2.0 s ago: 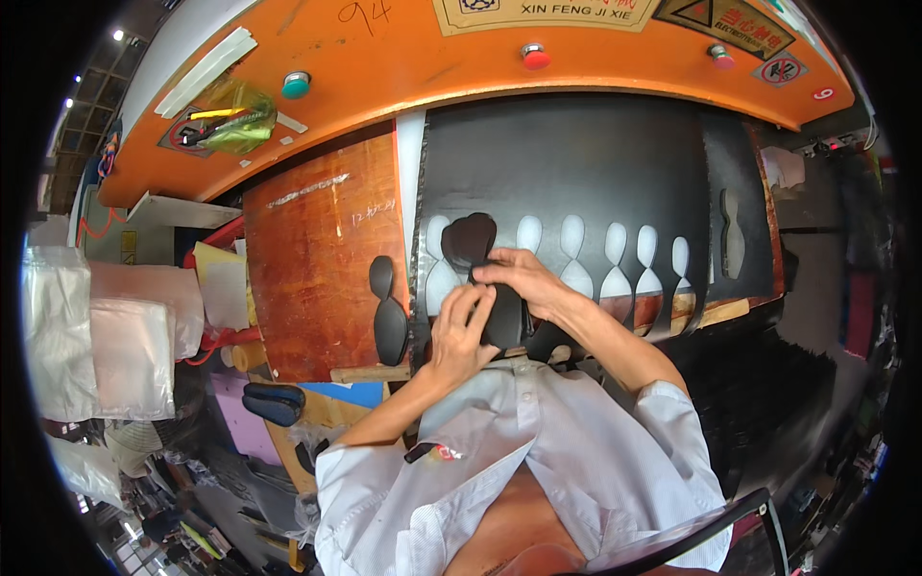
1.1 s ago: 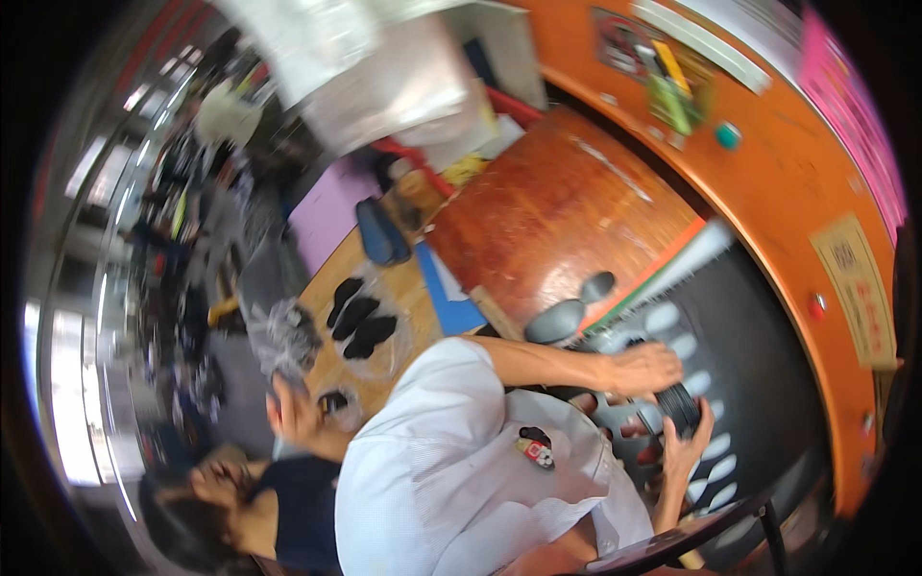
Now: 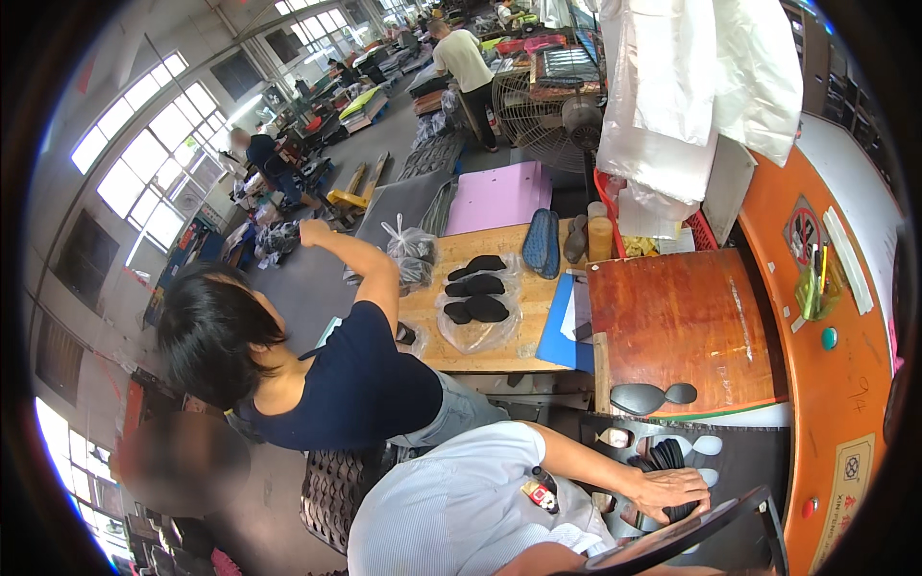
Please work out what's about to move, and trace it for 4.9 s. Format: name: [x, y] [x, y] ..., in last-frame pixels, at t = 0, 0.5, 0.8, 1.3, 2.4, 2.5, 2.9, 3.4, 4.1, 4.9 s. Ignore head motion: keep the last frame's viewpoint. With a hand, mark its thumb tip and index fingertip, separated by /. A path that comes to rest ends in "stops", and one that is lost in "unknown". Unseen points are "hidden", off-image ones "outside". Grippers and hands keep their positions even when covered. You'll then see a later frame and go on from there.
stack of black sole pieces: [670, 469] [671, 466] [669, 463] [669, 458] [669, 462] [669, 461] [670, 458] [666, 479] [686, 431] [655, 367]
black sheet with sole cutouts: [728, 475] [728, 475] [728, 475] [728, 475] [728, 475] [728, 475] [728, 475] [728, 475] [728, 475] [706, 519]
left hand: [659, 521]/[701, 498] [659, 520]/[696, 500] [659, 519]/[695, 500] [660, 517]/[694, 497] [659, 517]/[696, 500] [659, 517]/[697, 501] [659, 515]/[700, 489] [653, 490]/[680, 468] [672, 436]/[672, 410] [641, 370]/[643, 355]
right hand: [703, 510]/[702, 499] [701, 502]/[696, 496] [701, 502]/[696, 497] [701, 501]/[696, 495] [700, 501]/[694, 496] [700, 502]/[694, 495] [663, 502]/[694, 489] [652, 488]/[681, 471] [701, 415]/[694, 415] [674, 452]/[677, 449]

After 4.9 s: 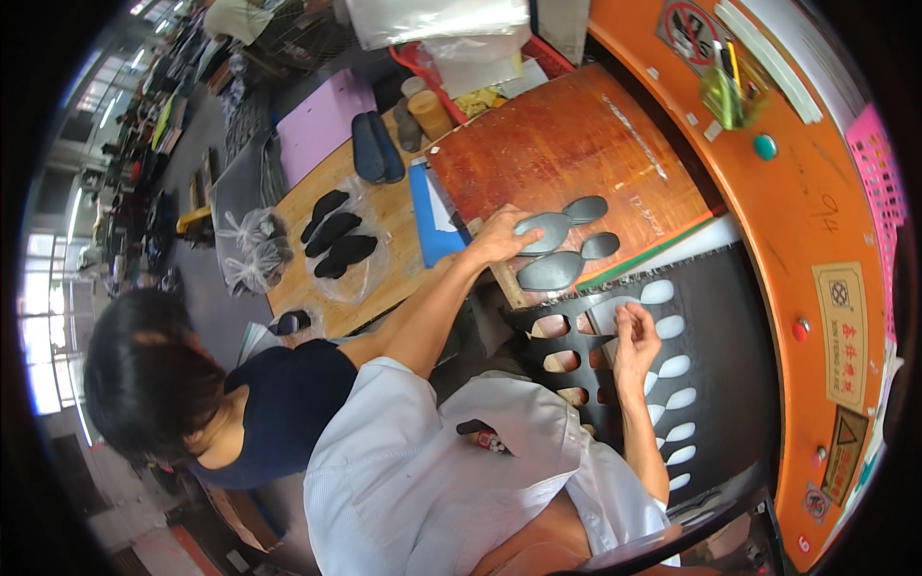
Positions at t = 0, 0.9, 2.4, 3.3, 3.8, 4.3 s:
black sheet with sole cutouts: [691, 382] [690, 402] [692, 382] [702, 406] [712, 417] [722, 432]
left hand: [542, 237]/[536, 217] [564, 340]/[566, 333] [575, 388]/[582, 364] [574, 379]/[593, 355] [571, 375]/[586, 352] [571, 376]/[583, 351]
right hand: [622, 313]/[624, 306] [614, 378]/[612, 372] [390, 443]/[336, 371] [694, 494]/[699, 498] [676, 506]/[688, 517] [690, 497]/[704, 506]

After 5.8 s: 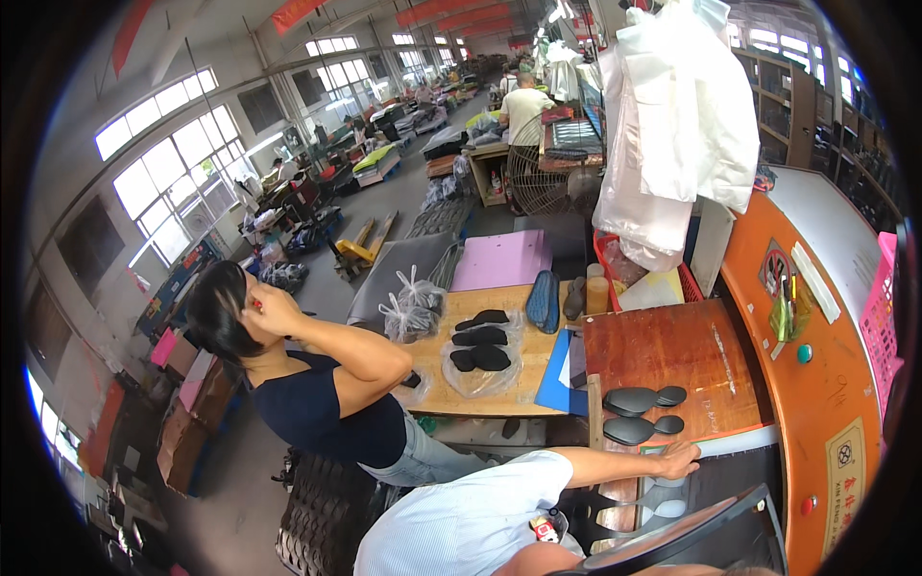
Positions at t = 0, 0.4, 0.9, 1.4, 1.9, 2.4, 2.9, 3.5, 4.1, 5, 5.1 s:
grey sole-shaped cutting die: hidden hidden outside outside [723, 474] [725, 470] [728, 463] hidden hidden [721, 518] [715, 515]
black sheet with sole cutouts: [699, 497] [704, 515] [704, 546] [699, 558] [707, 549] [717, 542] [708, 556] [756, 535] [745, 540] [703, 553] [703, 553]
reddish wooden sliding press table: [670, 367] [670, 367] [670, 367] [670, 367] [670, 367] [670, 367] [679, 362] [715, 344] [723, 352] [699, 381] [699, 381]
left hand: [693, 468]/[687, 463] [695, 471]/[689, 465] [693, 471]/[689, 465] [684, 461]/[671, 454] [683, 466]/[675, 461] [675, 470]/[670, 464] [652, 465]/[656, 461] [723, 448]/[708, 452] [712, 455]/[699, 458] [679, 476]/[697, 462] [679, 476]/[696, 462]
right hand: outside outside outside outside [706, 475]/[728, 481] [708, 464]/[731, 473] outside outside outside [707, 510]/[723, 522] [698, 511]/[720, 522]

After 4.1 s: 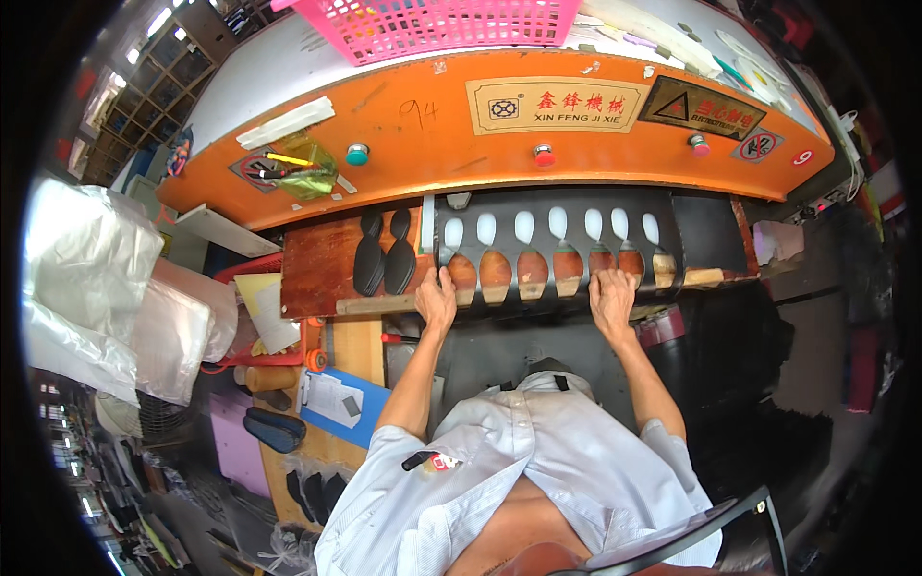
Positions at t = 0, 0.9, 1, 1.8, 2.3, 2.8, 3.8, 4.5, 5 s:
grey sole-shaped cutting die: hidden [518, 259] [513, 267] [486, 230] hidden hidden [542, 294] [533, 261] hidden
black sheet with sole cutouts: [552, 233] [555, 289] [555, 289] [549, 274] [551, 242] [551, 245] [547, 327] [530, 326] [540, 295]
reddish wooden sliding press table: [334, 252] [359, 294] [359, 294] [340, 281] [335, 267] [325, 280] [357, 327] [342, 338] [336, 316]
left hand: [443, 270]/[444, 282] [460, 316]/[447, 295] [460, 317]/[448, 296] [474, 323]/[465, 321] [467, 281]/[459, 294] [465, 281]/[462, 289] [485, 329]/[472, 302] [506, 373]/[497, 366] [518, 312]/[507, 320]
right hand: [596, 278]/[597, 278] [504, 287]/[523, 260] [503, 296]/[522, 266] [683, 202]/[680, 206] [681, 251]/[687, 252] [675, 264]/[672, 277] [530, 330]/[548, 298] [527, 286]/[548, 258] [714, 238]/[713, 233]

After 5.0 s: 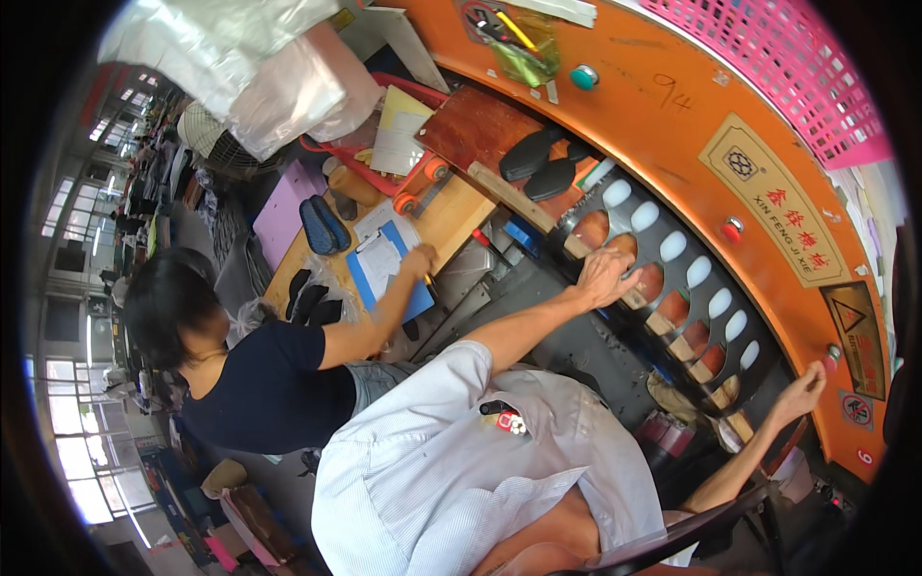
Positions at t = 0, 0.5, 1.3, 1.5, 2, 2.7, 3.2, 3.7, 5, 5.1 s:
grey sole-shaped cutting die: hidden hidden [693, 222] [693, 232] [708, 258] [731, 227] hidden hidden [734, 256] [739, 257]
black sheet with sole cutouts: [674, 266] [683, 257] [712, 254] [712, 254] [712, 254] [694, 246] [706, 224] [694, 237] [684, 271] [673, 249]
reddish wooden sliding press table: [497, 137] [496, 126] [539, 136] [539, 136] [539, 136] [514, 112] [525, 96] [513, 108] [557, 129] [545, 129]
left hand: [638, 272]/[622, 271] [646, 267]/[629, 266] [670, 217]/[679, 195] [661, 240]/[669, 216] [634, 263]/[641, 248] [654, 250]/[644, 239] [666, 231]/[653, 226] [658, 250]/[648, 241] [625, 285]/[631, 275] [627, 299]/[631, 286]
right hand: [812, 365]/[811, 364] [701, 341]/[713, 340] [667, 241]/[705, 237] [677, 248]/[696, 247] [678, 277]/[709, 273] [842, 296]/[842, 295] [729, 309]/[736, 307] [719, 316]/[721, 322] [710, 278]/[735, 274] [722, 277]/[743, 275]

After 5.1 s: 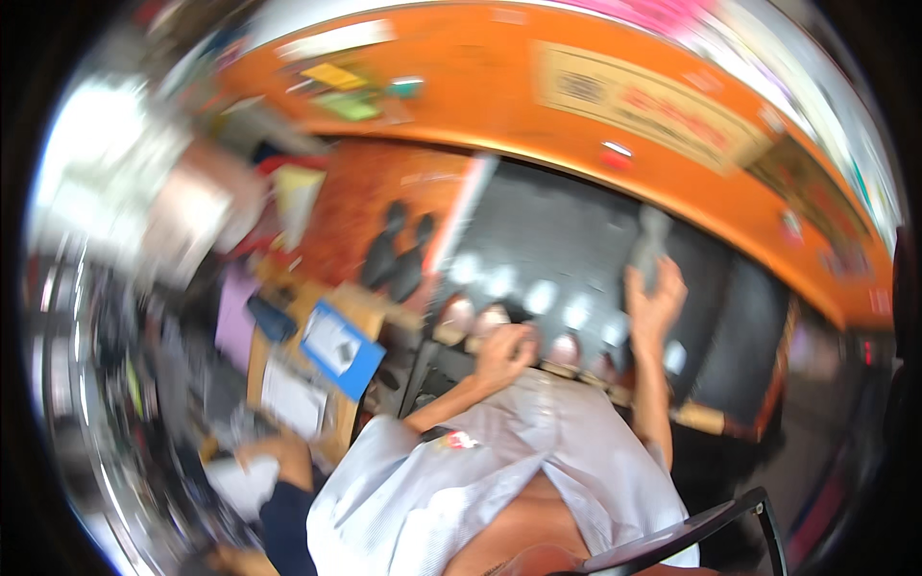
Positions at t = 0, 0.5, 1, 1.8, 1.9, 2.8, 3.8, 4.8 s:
grey sole-shaped cutting die: [650, 248] hidden hidden [656, 250] [656, 250] [742, 363] [771, 338] [771, 338]
black sheet with sole cutouts: [569, 266] [600, 240] [592, 221] [597, 276] [602, 283] [591, 303] [613, 299] [619, 303]
reddish wooden sliding press table: [382, 209] [357, 189] [357, 179] [384, 193] stops
left hand: [530, 342]/[529, 328] [583, 281]/[571, 280] [590, 261]/[577, 262] [562, 306]/[563, 287] [590, 288]/[597, 259] [514, 353]/[513, 341] [539, 333]/[529, 331] [633, 324]/[624, 283]
right hand: [638, 273]/[664, 261] [803, 250]/[802, 245] [652, 286]/[662, 274] [646, 325]/[670, 313] [631, 298]/[667, 282] [705, 381]/[721, 383] [708, 373]/[689, 367] [664, 325]/[647, 324]

